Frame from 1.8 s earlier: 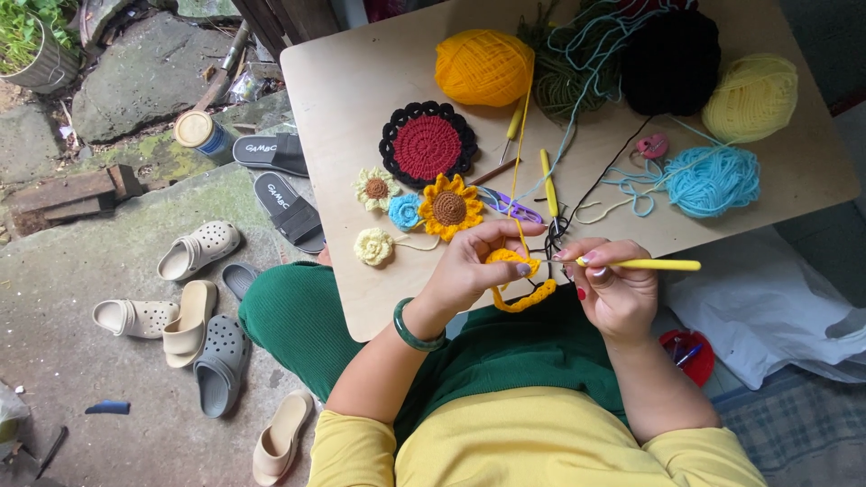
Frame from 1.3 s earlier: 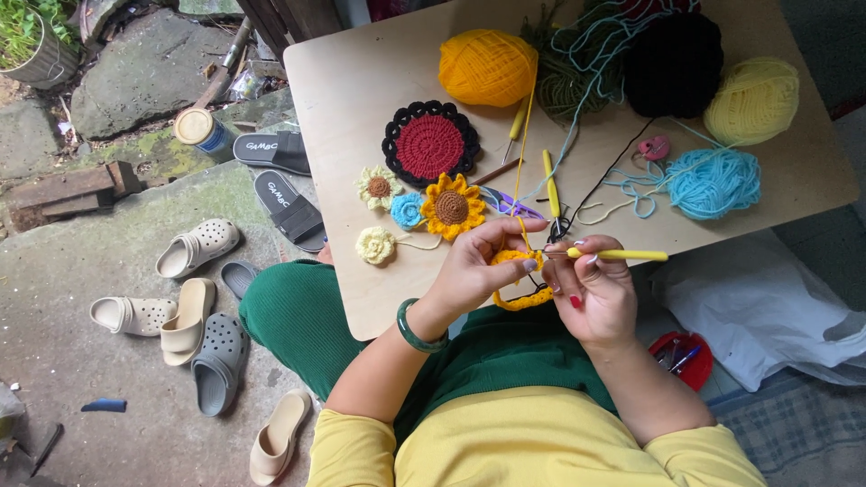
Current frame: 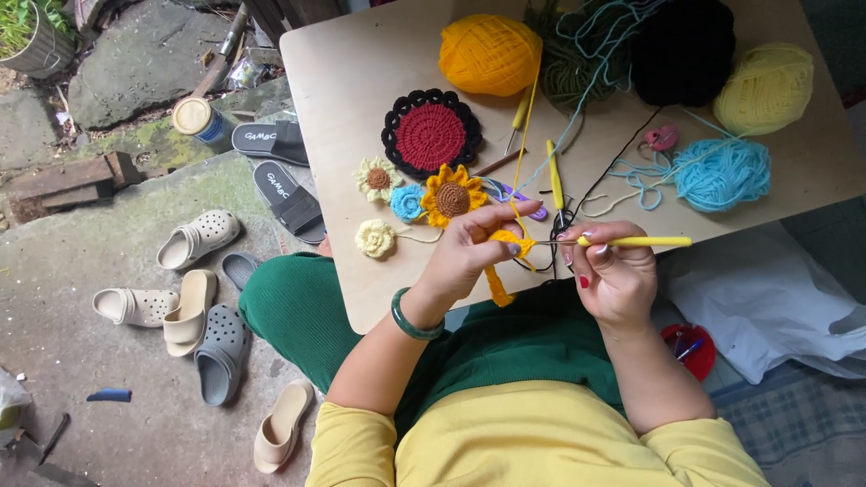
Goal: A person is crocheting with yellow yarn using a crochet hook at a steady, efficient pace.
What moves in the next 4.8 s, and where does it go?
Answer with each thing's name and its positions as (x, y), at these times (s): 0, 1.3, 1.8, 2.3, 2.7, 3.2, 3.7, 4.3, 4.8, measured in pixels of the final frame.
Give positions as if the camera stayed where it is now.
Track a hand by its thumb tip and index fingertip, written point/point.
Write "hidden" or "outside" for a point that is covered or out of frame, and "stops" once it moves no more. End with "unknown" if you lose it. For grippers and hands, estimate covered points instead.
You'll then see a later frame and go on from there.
yellow-handled crochet hook: (625, 241) (620, 245) (636, 249) (595, 290) (644, 239) (626, 238) (626, 249) (623, 247) (602, 299)
golden yellow crochet piece: (505, 254) (532, 256) (521, 259) (537, 254) (525, 245) (520, 249) (528, 249) (525, 260) (534, 268)
left hand: (520, 250)/(531, 201) (544, 255)/(549, 210) (533, 256)/(546, 219) (547, 253)/(549, 203) (530, 243)/(538, 202) (549, 259)/(547, 204) (552, 268)/(552, 207) (546, 267)/(549, 232) (557, 263)/(552, 214)
right hand: (598, 243)/(590, 240) (595, 250)/(595, 248) (587, 251)/(579, 255) (559, 255)/(552, 262) (611, 245)/(597, 246) (605, 244)/(601, 241) (599, 252)/(596, 248) (600, 256)/(596, 252) (570, 268)/(565, 279)

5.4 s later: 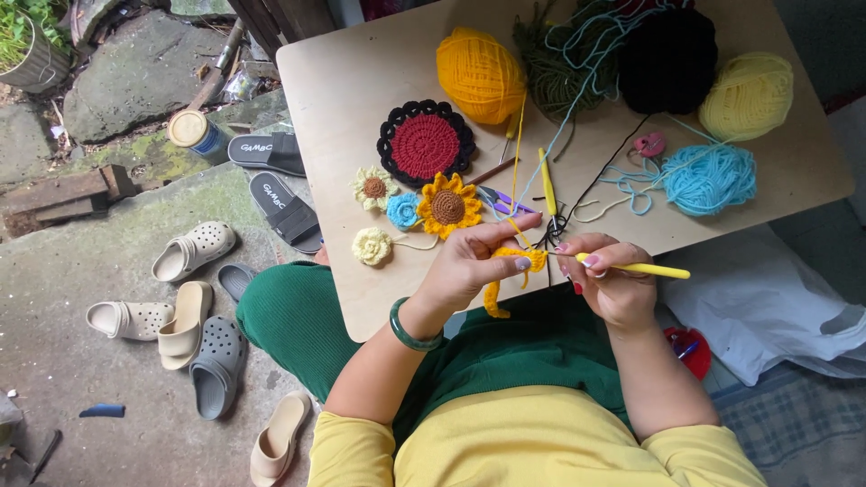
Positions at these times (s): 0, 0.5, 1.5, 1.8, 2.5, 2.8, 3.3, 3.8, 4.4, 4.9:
yellow-handled crochet hook: (625, 265) (633, 262) (575, 301) (616, 269) (619, 253) (604, 261) (625, 243) (635, 251) (602, 297) (624, 283)
golden yellow crochet piece: (514, 262) (511, 270) (524, 261) (504, 252) (502, 263) (513, 254) (541, 257) (533, 268) (538, 256) (522, 263)
left hand: (529, 268)/(532, 216) (525, 278)/(539, 232) (545, 259)/(540, 213) (529, 255)/(529, 208) (519, 267)/(538, 232) (534, 261)/(534, 234) (533, 257)/(540, 231) (523, 255)/(538, 242) (540, 257)/(535, 210) (520, 258)/(532, 209)
right hand: (589, 267)/(591, 272) (601, 264)/(602, 270) (554, 273)/(543, 279) (579, 260)/(580, 264) (593, 259)/(586, 257) (576, 260)/(569, 255) (600, 249)/(593, 247) (601, 260)/(593, 264) (570, 260)/(560, 261) (579, 267)/(570, 280)

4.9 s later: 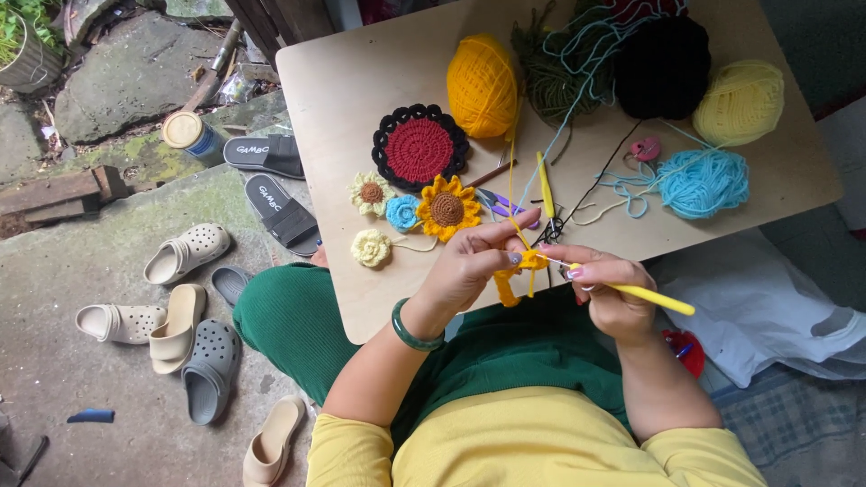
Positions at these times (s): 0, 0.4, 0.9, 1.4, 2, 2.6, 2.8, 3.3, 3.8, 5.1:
yellow-handled crochet hook: (622, 285) (630, 274) (626, 239) (622, 247) (616, 255) (604, 245) (602, 242) (616, 264) (613, 269) (622, 256)
golden yellow crochet piece: (521, 265) (526, 262) (529, 272) (523, 268) (524, 275) (544, 283) (545, 283) (532, 269) (537, 266) (516, 281)
left hand: (519, 260)/(530, 212) (537, 267)/(541, 217) (541, 277)/(553, 226) (540, 278)/(542, 213) (547, 292)/(549, 223) (542, 278)/(554, 224) (539, 283)/(556, 229) (545, 274)/(540, 206) (544, 275)/(518, 193) (541, 302)/(531, 177)
right hand: (578, 270)/(569, 283) (589, 263)/(577, 276) (611, 252)/(595, 256) (601, 253)/(590, 255) (596, 264)/(590, 264) (595, 257)/(585, 260) (592, 256)/(583, 259) (589, 269)/(582, 267) (594, 271)/(580, 266) (597, 266)/(583, 269)

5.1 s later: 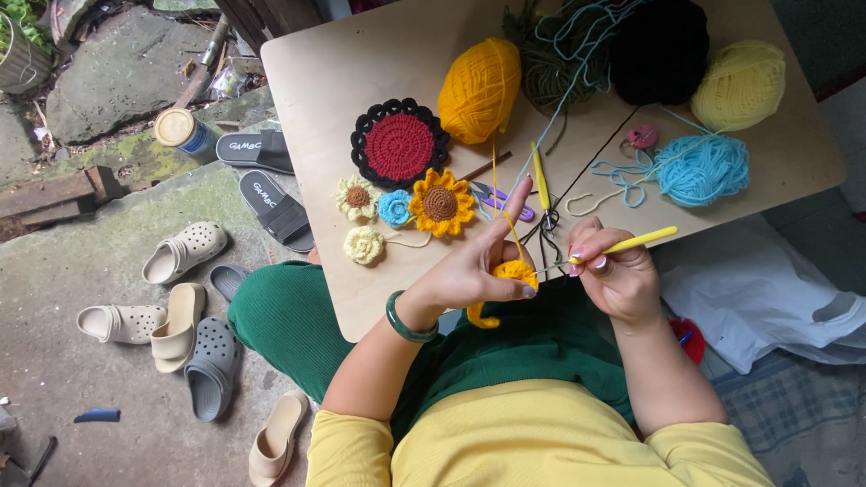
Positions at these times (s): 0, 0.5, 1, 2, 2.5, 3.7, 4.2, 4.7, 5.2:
yellow-handled crochet hook: (617, 248) (618, 247) (593, 243) (603, 240) (609, 255) (627, 242) (589, 293) (637, 241) (613, 256)
golden yellow crochet piece: (509, 276) (511, 275) (518, 254) (526, 254) (524, 253) (531, 267) (537, 249) (533, 258) (543, 259)
left hand: (535, 297)/(522, 169) (529, 300)/(539, 183) (538, 265)/(519, 184) (542, 262)/(531, 190) (542, 256)/(525, 187) (528, 267)/(536, 250) (542, 260)/(528, 199) (532, 256)/(542, 222) (545, 269)/(548, 237)
right hand: (592, 259)/(578, 261) (596, 255)/(581, 261) (576, 247)/(558, 238) (591, 245)/(574, 246) (587, 257)/(572, 255) (609, 253)/(585, 254) (554, 266)/(548, 267) (623, 248)/(600, 248) (596, 259)/(582, 257)

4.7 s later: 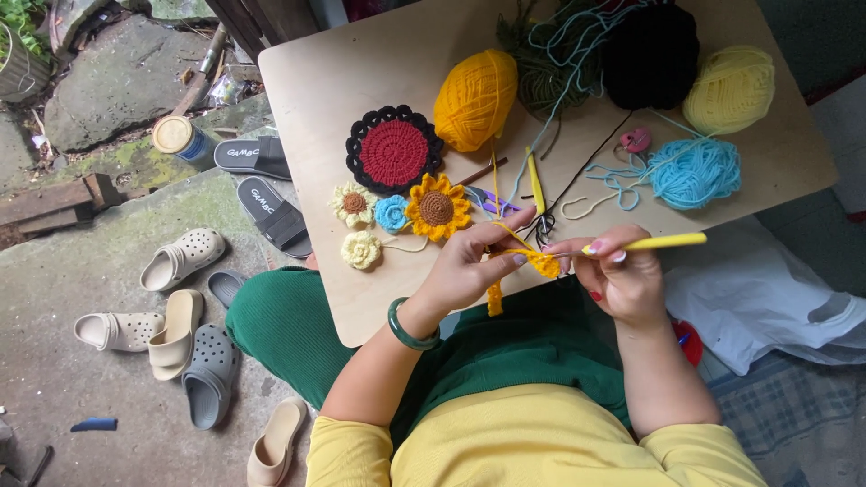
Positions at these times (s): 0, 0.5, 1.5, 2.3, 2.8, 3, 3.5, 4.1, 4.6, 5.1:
yellow-handled crochet hook: (633, 245) (610, 260) (614, 270) (627, 261) (621, 272) (619, 260) (627, 278) (629, 254) (607, 262) (604, 267)
left hand: (530, 260)/(539, 227) (543, 273)/(545, 241) (538, 269)/(525, 199) (535, 279)/(533, 210) (538, 280)/(526, 200) (538, 279)/(527, 202) (537, 286)/(531, 205) (535, 286)/(538, 213) (541, 274)/(529, 208) (540, 275)/(533, 236)
right hand: (620, 252)/(596, 252) (593, 263)/(579, 261) (590, 274)/(582, 267) (606, 266)/(594, 265) (598, 271)/(586, 265) (600, 263)/(586, 255) (593, 272)/(583, 274) (610, 259)/(594, 259) (584, 259)/(571, 256) (579, 266)/(569, 265)

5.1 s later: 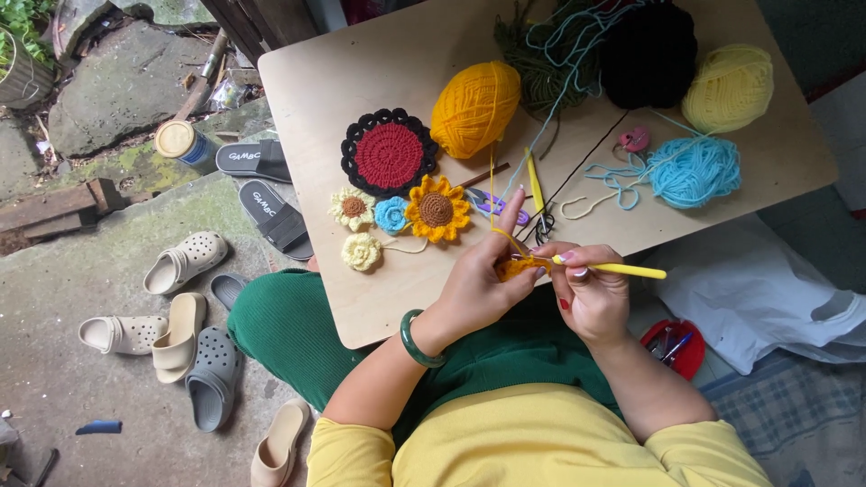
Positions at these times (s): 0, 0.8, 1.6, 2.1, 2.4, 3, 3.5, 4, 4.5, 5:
yellow-handled crochet hook: (602, 266) (587, 284) (616, 235) (588, 295) (623, 237) (595, 280) (596, 252) (622, 257) (626, 273) (608, 269)
golden yellow crochet piece: (520, 266) (521, 253) (535, 270) (533, 274) (531, 262) (532, 260) (535, 257) (529, 268) (526, 272) (539, 271)
left hand: (538, 275)/(530, 236) (534, 257)/(514, 194) (526, 263)/(538, 247) (540, 265)/(543, 211) (528, 251)/(534, 245) (549, 272)/(545, 254) (534, 256)/(528, 204) (532, 260)/(529, 203) (533, 264)/(535, 212) (542, 273)/(543, 235)
right hand: (577, 266)/(567, 265) (560, 267)/(551, 266) (596, 247)/(578, 248) (550, 271)/(547, 273) (607, 243)/(587, 244) (566, 273)/(555, 271) (572, 253)/(563, 251) (600, 259)/(591, 257) (598, 268)/(586, 273) (590, 271)/(578, 264)

